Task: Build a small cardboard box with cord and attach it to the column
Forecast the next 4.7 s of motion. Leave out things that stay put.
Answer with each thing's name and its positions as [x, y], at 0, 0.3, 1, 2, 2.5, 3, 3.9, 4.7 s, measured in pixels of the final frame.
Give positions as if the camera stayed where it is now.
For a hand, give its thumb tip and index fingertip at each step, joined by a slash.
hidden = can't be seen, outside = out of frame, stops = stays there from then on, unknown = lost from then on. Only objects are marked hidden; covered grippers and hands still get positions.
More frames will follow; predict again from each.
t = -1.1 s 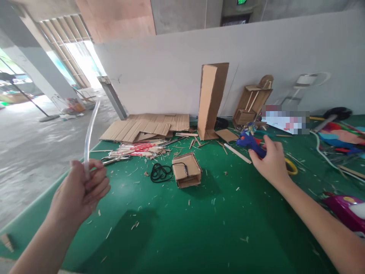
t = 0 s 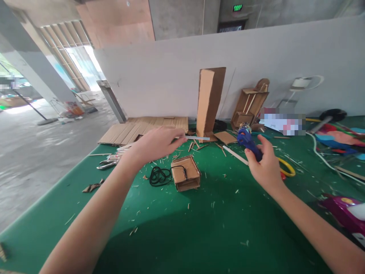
blue hot glue gun: [248, 142] [245, 143] [234, 146] [257, 135] [273, 140] [278, 150] [291, 160] [291, 160]
translucent glue stick: [187, 138] [197, 146] [206, 149] [221, 178] [232, 172] [236, 167] [255, 188] [255, 188]
red and yellow scissors: [278, 165] [278, 165] [278, 165] [278, 165] [278, 165] [278, 165] [256, 156] [254, 154]
left hand: [183, 138]/[180, 144] [192, 147]/[190, 154] [198, 155]/[195, 160] [243, 183]/[229, 170] [177, 176]/[180, 157] [178, 198]/[168, 151] [176, 188]/[156, 144] [181, 189]/[162, 153]

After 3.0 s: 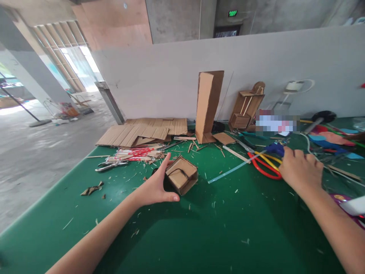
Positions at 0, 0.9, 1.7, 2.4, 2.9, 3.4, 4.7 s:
small cardboard box with black cord: [182, 176] [182, 177] [183, 173] [183, 171] [183, 171] [176, 165] [179, 161]
blue hot glue gun: [277, 150] [287, 160] stops
translucent glue stick: [237, 167] [261, 172] stops
red and yellow scissors: [257, 158] [254, 156] [252, 155] [259, 148] [264, 143] [241, 143] [222, 174]
left hand: [181, 199]/[169, 152] [178, 189]/[158, 146] [183, 190]/[163, 154] [181, 185]/[162, 154] [181, 184]/[164, 156] [178, 178]/[164, 158] [181, 174]/[169, 152]
right hand: [284, 157]/[282, 148] [257, 159]/[250, 153] [260, 160]/[259, 160] unknown

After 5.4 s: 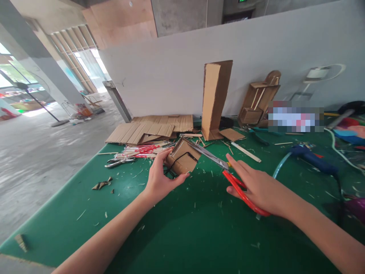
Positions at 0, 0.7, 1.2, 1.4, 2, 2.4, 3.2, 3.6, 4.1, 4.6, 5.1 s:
small cardboard box with black cord: [183, 158] [182, 158] [182, 158] [182, 158] [179, 157] [183, 160] [184, 160] [185, 162] [185, 162] [188, 166] [188, 166]
left hand: [185, 172]/[172, 150] [184, 173]/[171, 151] [184, 174]/[171, 152] [184, 173]/[171, 152] [180, 172]/[168, 150] [185, 176]/[172, 153] [183, 177]/[172, 154] [186, 179]/[175, 156] [184, 180]/[173, 155] [188, 181]/[178, 157] [189, 182]/[178, 158]

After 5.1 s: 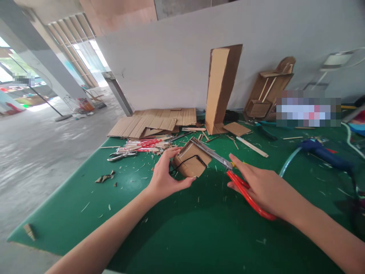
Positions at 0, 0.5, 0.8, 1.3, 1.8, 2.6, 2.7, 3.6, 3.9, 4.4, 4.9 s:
small cardboard box with black cord: [192, 160] [183, 153] [185, 153] [189, 157] [190, 158] [190, 159] [190, 160] [188, 157] [182, 155] [177, 154] [183, 164]
left hand: [193, 177]/[181, 152] [186, 169]/[174, 148] [186, 169]/[174, 149] [190, 173]/[179, 151] [191, 174]/[181, 152] [189, 176]/[179, 152] [189, 176]/[179, 152] [184, 175]/[176, 145] [171, 162]/[168, 141] [164, 153]/[168, 142] [169, 157]/[177, 147]
right hand: [228, 181]/[229, 155] [231, 183]/[231, 155] [230, 180]/[229, 155] [230, 179]/[227, 156] [228, 180]/[228, 156] [231, 180]/[229, 155] [229, 182]/[229, 158] [232, 180]/[231, 161] [235, 183]/[232, 159] [237, 184]/[233, 156] [236, 186]/[231, 159]

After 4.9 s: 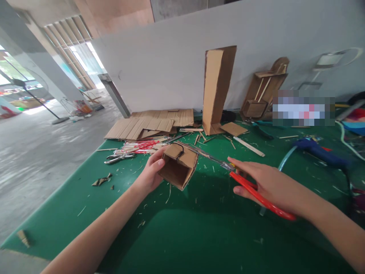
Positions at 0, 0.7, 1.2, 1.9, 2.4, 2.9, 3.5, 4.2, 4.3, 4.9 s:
small cardboard box with black cord: [179, 165] [178, 167] [180, 170] stops
red and yellow scissors: [236, 174] [235, 175] [232, 176] [232, 175] [232, 175] [230, 176] [229, 177] [230, 177] [231, 176] [227, 177]
left hand: [164, 159]/[173, 149] [162, 160]/[171, 151] [165, 161]/[172, 153] [164, 160]/[174, 153] [164, 159]/[173, 153] [169, 164]/[174, 155] [164, 161]/[170, 154] stops
right hand: [232, 186]/[228, 160] [231, 185]/[226, 167] [228, 192]/[223, 165] [225, 188]/[223, 170] [229, 190]/[224, 165] [225, 192]/[223, 165] [226, 195]/[224, 166] [225, 190]/[226, 170] [225, 189]/[226, 171] [223, 196]/[221, 169]

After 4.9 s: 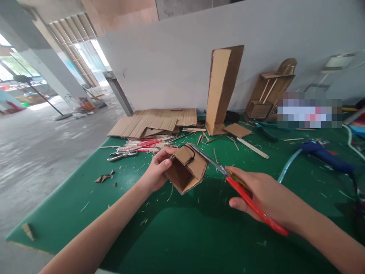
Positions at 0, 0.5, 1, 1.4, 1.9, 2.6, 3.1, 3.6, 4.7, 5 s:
small cardboard box with black cord: [186, 169] [188, 170] [181, 157] [183, 154] [190, 158] [190, 158] [188, 157] [183, 148] [177, 146] [183, 146]
red and yellow scissors: [232, 178] [232, 177] [236, 171] [238, 166] [232, 171] [233, 173] [236, 169] [238, 167] [237, 169] [238, 166]
left hand: [170, 161]/[174, 155] [172, 161]/[177, 154] [165, 149]/[173, 144] [170, 158]/[177, 148] [177, 168]/[185, 150] [178, 169]/[185, 153] [176, 168]/[183, 149] [180, 163]/[172, 145] [182, 158]/[167, 147] [182, 156]/[178, 150]
right hand: [227, 197]/[225, 170] [226, 189]/[228, 176] unknown

